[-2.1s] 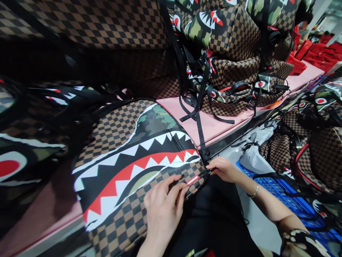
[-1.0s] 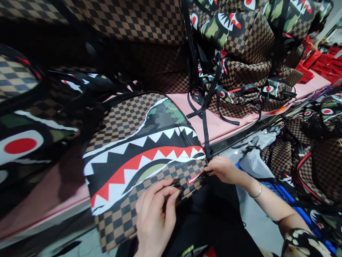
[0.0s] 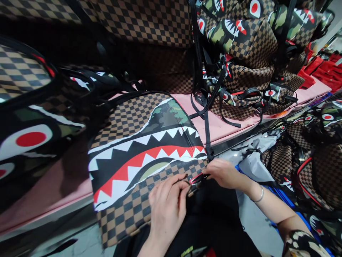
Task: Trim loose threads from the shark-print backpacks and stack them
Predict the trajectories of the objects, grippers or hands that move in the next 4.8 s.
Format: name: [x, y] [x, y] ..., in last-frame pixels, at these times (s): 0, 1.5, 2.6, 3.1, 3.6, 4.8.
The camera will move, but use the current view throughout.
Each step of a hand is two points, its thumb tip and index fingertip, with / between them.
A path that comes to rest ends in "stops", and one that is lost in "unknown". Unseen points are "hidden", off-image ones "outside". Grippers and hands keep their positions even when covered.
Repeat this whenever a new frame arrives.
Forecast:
checkered shark-print backpack: [147, 161] [145, 166] [142, 164] hidden hidden [148, 153]
thread snips with red ribbon: [200, 178] [216, 164] [210, 159] [213, 159] [189, 120] [211, 139]
left hand: [185, 188]/[188, 188] [187, 193]/[188, 192] [177, 196]/[180, 188] unknown
right hand: [208, 176]/[203, 176] [215, 168]/[213, 167] [206, 164]/[205, 162] [211, 157]/[211, 158] [188, 122]/[186, 119] [204, 137]/[204, 141]

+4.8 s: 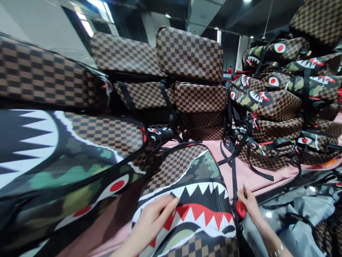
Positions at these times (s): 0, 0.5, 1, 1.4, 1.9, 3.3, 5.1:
checkered shark-print backpack: [187, 211] [200, 214] [215, 218] [211, 202] [212, 200] [210, 199] hidden
thread snips with red ribbon: [244, 194] [241, 208] [237, 228] [233, 253] outside outside hidden

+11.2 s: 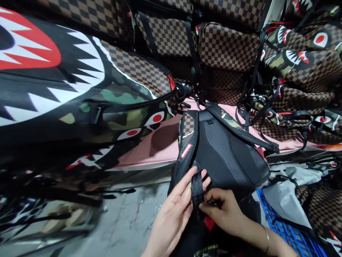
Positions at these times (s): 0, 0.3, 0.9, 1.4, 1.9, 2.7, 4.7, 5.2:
checkered shark-print backpack: [222, 161] [222, 159] [222, 159] [223, 160] [223, 159] [223, 158] [200, 166] [186, 165]
thread snips with red ribbon: [213, 204] [209, 199] [202, 190] [204, 189] [221, 186] [212, 180] [246, 147] [240, 191]
left hand: [191, 190]/[193, 170] [192, 204]/[192, 195] [194, 204]/[194, 197] [199, 204]/[199, 197] [190, 190]/[200, 194] [199, 194]/[198, 185] unknown
right hand: [199, 206]/[203, 211] [197, 204]/[198, 200] [210, 192]/[206, 189] [210, 191]/[206, 189] [212, 185]/[212, 190] [218, 184]/[213, 177] [247, 146]/[241, 146] [237, 186]/[232, 177]

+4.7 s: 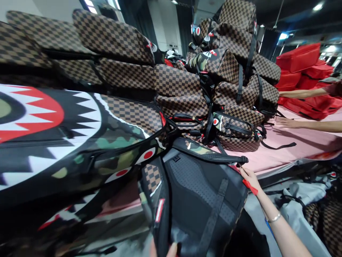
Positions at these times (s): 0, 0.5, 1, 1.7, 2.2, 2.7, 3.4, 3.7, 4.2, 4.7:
checkered shark-print backpack: [195, 200] [180, 203] [183, 202] [175, 223] [176, 225] [177, 224] [179, 220] [180, 219] [177, 215] [180, 208]
thread snips with red ribbon: [240, 170] [239, 224] [252, 201] [228, 208] [227, 203] [221, 211] [226, 202] [227, 200] [234, 214] [214, 233]
right hand: [240, 170]/[236, 170] [234, 219]/[229, 209] [245, 208]/[242, 204] [219, 215]/[216, 216] [229, 206]/[224, 201] [220, 208]/[223, 208] [232, 204]/[228, 197] [232, 202]/[229, 197] [224, 226]/[226, 214] [218, 219]/[220, 225]

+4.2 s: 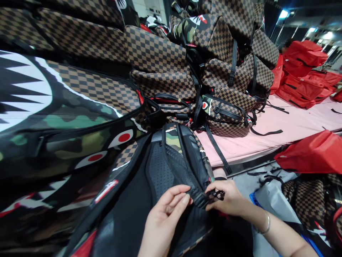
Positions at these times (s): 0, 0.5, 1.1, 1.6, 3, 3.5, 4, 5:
checkered shark-print backpack: [152, 198] [157, 192] [161, 191] [160, 191] [161, 188] [135, 202] [155, 196] [154, 198]
thread snips with red ribbon: [216, 195] [195, 212] [202, 175] [202, 177] [224, 196] [221, 192] [217, 188] [201, 202]
left hand: [188, 198]/[186, 191] [191, 174]/[184, 184] [188, 177]/[183, 181] [187, 178]/[182, 182] [188, 177]/[185, 181] [160, 234]/[176, 221] unknown
right hand: [205, 206]/[207, 195] [200, 200]/[202, 205] [207, 176]/[204, 172] [206, 180]/[203, 175] [217, 204]/[218, 200] unknown

